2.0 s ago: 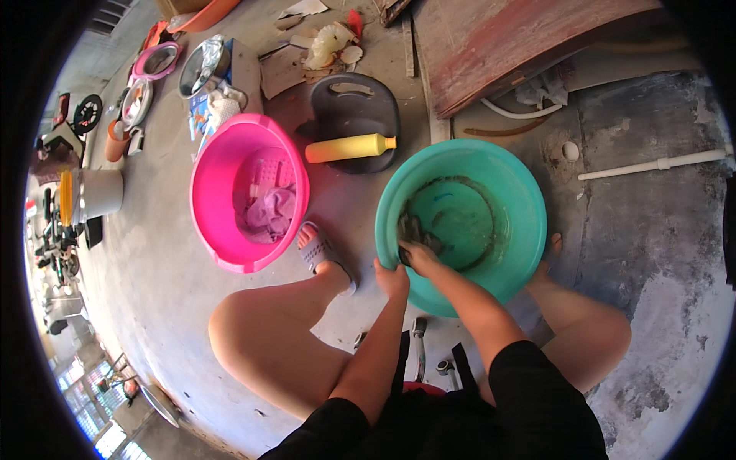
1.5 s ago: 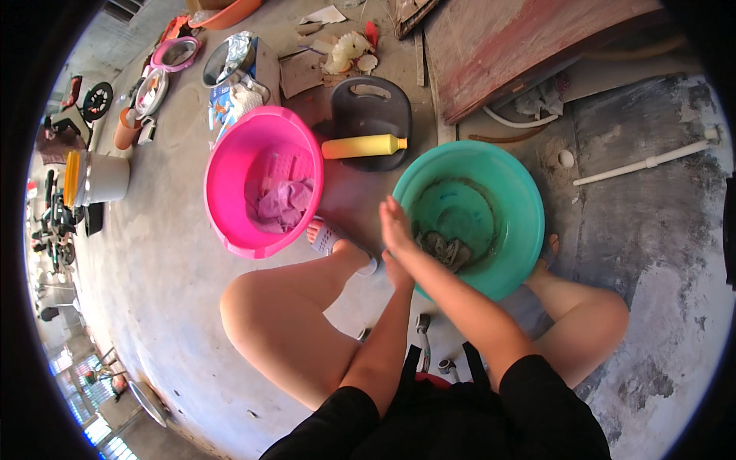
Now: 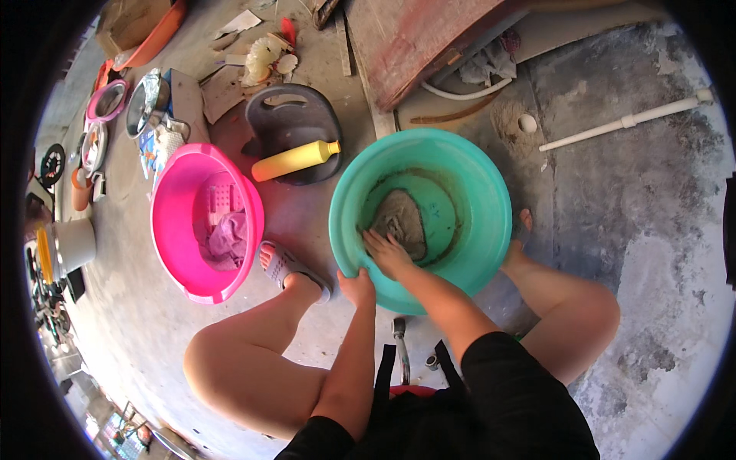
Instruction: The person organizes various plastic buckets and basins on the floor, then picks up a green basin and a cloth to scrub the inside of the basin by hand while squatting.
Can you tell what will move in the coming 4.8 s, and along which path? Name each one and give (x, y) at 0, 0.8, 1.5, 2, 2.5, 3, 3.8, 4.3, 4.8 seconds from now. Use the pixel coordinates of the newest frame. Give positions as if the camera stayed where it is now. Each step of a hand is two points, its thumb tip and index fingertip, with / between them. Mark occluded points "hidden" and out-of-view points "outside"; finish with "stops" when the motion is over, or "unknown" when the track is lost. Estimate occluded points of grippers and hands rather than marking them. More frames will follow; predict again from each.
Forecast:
gray-brown scrubbing cloth: (400, 224) (408, 201) (398, 245) (394, 257) (396, 245) (382, 191) (385, 185) (385, 230) (438, 175)
right hand: (377, 255)/(367, 237) (374, 214)/(376, 196) (365, 235)/(358, 229) (378, 256)/(372, 258) (395, 277)/(390, 269) (376, 224)/(370, 208) (382, 215)/(375, 201) (413, 265)/(401, 259) (409, 183)/(414, 170)

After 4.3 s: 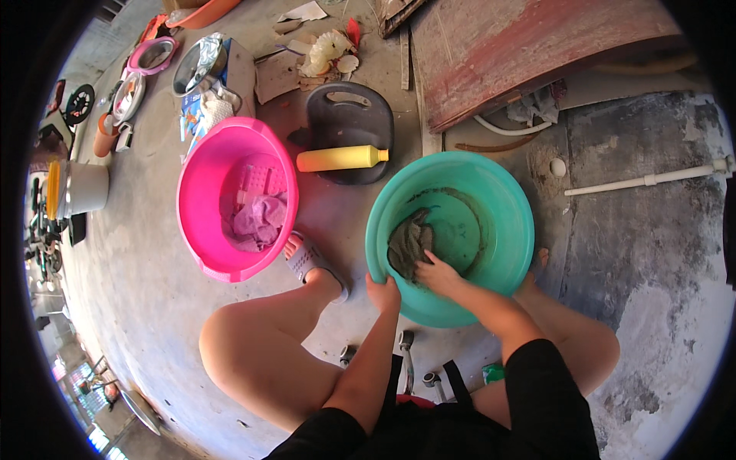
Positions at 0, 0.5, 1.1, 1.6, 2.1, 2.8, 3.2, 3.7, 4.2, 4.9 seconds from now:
gray-brown scrubbing cloth: (409, 244) (469, 201) (430, 199) (439, 208) (461, 201) (446, 197) (414, 220) (473, 203) (411, 219) (446, 209)
left hand: (388, 276)/(376, 272) (389, 277)/(380, 273) (388, 277)/(379, 273) (388, 279)/(380, 275) (386, 279)/(377, 274) (386, 279)/(377, 275) (387, 279)/(377, 274) (387, 278)/(377, 274) (387, 280)/(378, 275) (400, 290)/(393, 287)
right hand: (429, 282)/(418, 275) (440, 203)/(446, 192) (421, 220)/(416, 207) (399, 233)/(401, 217) (439, 205)/(447, 193) (427, 204)/(426, 193) (398, 258)/(392, 245) (450, 205)/(455, 196) (403, 265)/(394, 253) (403, 232)/(410, 214)

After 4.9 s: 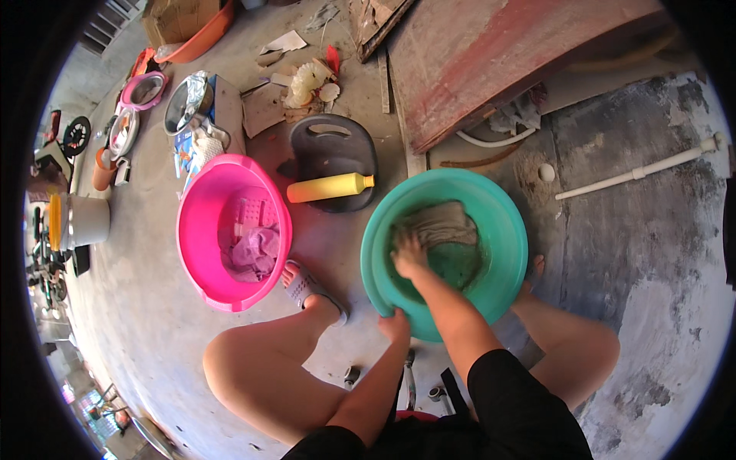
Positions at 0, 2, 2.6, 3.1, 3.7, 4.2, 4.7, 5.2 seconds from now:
green plastic basin: (444, 253) (440, 271) (439, 273) (441, 272) (440, 273) (440, 271) (439, 269) (444, 264)
gray-brown scrubbing cloth: (437, 225) (429, 229) (394, 265) (450, 231) (406, 242) (425, 237) (401, 265) (418, 247)
left hand: (398, 308)/(391, 306) (372, 297)/(360, 294) (371, 298)/(358, 294) (374, 298)/(361, 294) (372, 297)/(359, 294) (384, 315)/(373, 315) (370, 297)/(360, 298) (376, 278)/(362, 274)
right hand: (397, 252)/(402, 234) (423, 242)/(429, 228) (396, 293)/(390, 282) (425, 247)/(435, 232) (410, 255)/(407, 243) (398, 263)/(405, 246) (408, 290)/(402, 274) (394, 294)/(386, 281)

